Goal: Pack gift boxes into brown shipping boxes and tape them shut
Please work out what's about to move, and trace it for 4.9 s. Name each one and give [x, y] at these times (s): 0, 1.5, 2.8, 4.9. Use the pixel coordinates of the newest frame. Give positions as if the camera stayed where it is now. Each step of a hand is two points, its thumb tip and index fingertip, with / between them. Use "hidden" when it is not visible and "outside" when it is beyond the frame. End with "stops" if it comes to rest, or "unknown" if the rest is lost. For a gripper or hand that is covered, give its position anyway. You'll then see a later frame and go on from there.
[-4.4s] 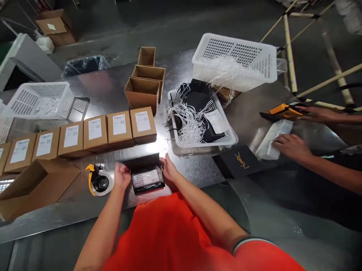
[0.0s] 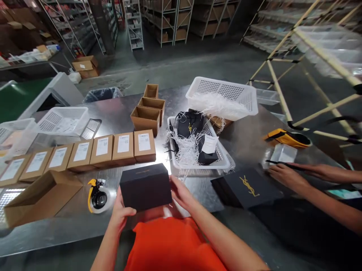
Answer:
black YSL gift box: [145, 188] [151, 203] [141, 196] [144, 190]
left hand: [137, 207]/[128, 182] [129, 218]/[134, 186] [128, 205]/[125, 197] [134, 181]/[128, 183]
right hand: [170, 175]/[163, 177] [175, 204]/[155, 191] [160, 186]/[156, 184] [230, 154]/[239, 147]

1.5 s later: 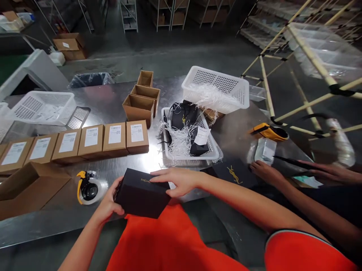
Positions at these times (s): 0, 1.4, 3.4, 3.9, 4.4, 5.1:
black YSL gift box: [144, 193] [133, 186] [137, 181] [142, 178] [149, 174] [141, 177]
bubble-wrapped product: hidden hidden hidden hidden [243, 142] [180, 189]
left hand: [121, 209]/[127, 177] [120, 196]/[117, 188] [127, 172]/[121, 175] unknown
right hand: [168, 193]/[148, 182] [153, 176]/[149, 175] [220, 146]/[229, 139] [215, 148]/[219, 143] [241, 162]/[243, 148] [191, 185]/[187, 181]

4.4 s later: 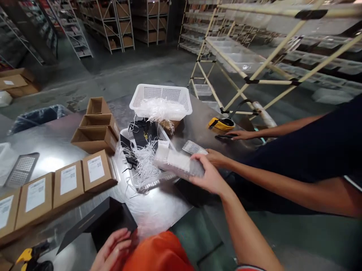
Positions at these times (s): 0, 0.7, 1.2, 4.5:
black YSL gift box: [106, 224] [100, 230] hidden [96, 230]
bubble-wrapped product: [178, 162] [146, 226] [154, 215] [156, 211]
left hand: [115, 243]/[127, 225] [131, 228]/[130, 221] unknown
right hand: [191, 175]/[189, 160] [157, 216]/[157, 207] [158, 189]/[155, 182] [109, 216]/[107, 219]

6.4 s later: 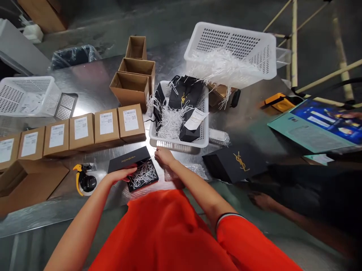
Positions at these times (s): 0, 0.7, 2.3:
bubble-wrapped product: [189, 172] [189, 172] [152, 183]
handful of white shredded paper: [143, 175] [136, 181] hidden
right hand: [155, 158]/[155, 159] [141, 175]/[133, 173] [166, 178]/[163, 168]

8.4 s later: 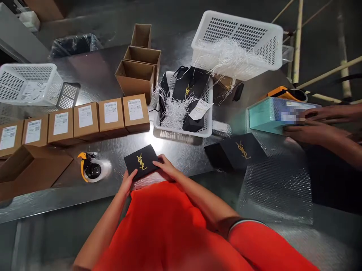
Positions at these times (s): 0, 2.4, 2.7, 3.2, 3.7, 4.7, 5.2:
black YSL gift box: [141, 163] [253, 154] [262, 149] stops
black YSL gift box: [194, 120] [194, 120] [194, 120] [195, 116] [174, 149] [148, 163] [151, 164]
left hand: [137, 169]/[135, 166] [175, 166]/[173, 165] [157, 168]/[156, 166] [157, 165]/[155, 165] [168, 146]/[165, 140] [136, 153]/[135, 146] [154, 165]/[145, 146]

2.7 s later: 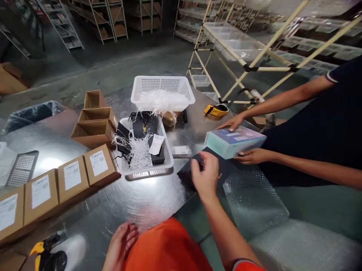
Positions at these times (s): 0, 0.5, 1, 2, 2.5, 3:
black YSL gift box: [158, 153] [155, 150] [144, 193] [119, 224] [126, 221] [122, 221]
left hand: [130, 226]/[129, 224] [129, 222]/[128, 223] [126, 203]/[126, 193] [96, 225]/[100, 210] [120, 229]/[111, 204] [121, 232]/[106, 205]
right hand: [191, 160]/[196, 151] [152, 150]/[165, 135] [158, 180]/[153, 181] [111, 224]/[111, 197] [118, 217]/[126, 198] [114, 207]/[126, 199]

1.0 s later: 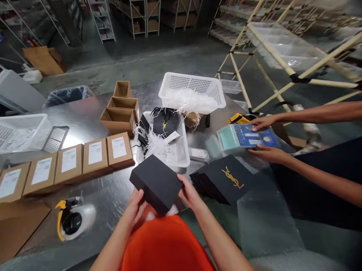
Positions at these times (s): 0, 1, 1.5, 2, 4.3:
black YSL gift box: [157, 184] [131, 205] [136, 204] [133, 203] [124, 200]
left hand: [144, 186]/[143, 178] [115, 198]/[117, 187] [134, 208]/[127, 186] [134, 211]/[123, 185] unknown
right hand: [177, 174]/[171, 175] [132, 200]/[133, 177] [135, 197]/[142, 183] [133, 187]/[143, 183] [129, 176]/[130, 178]

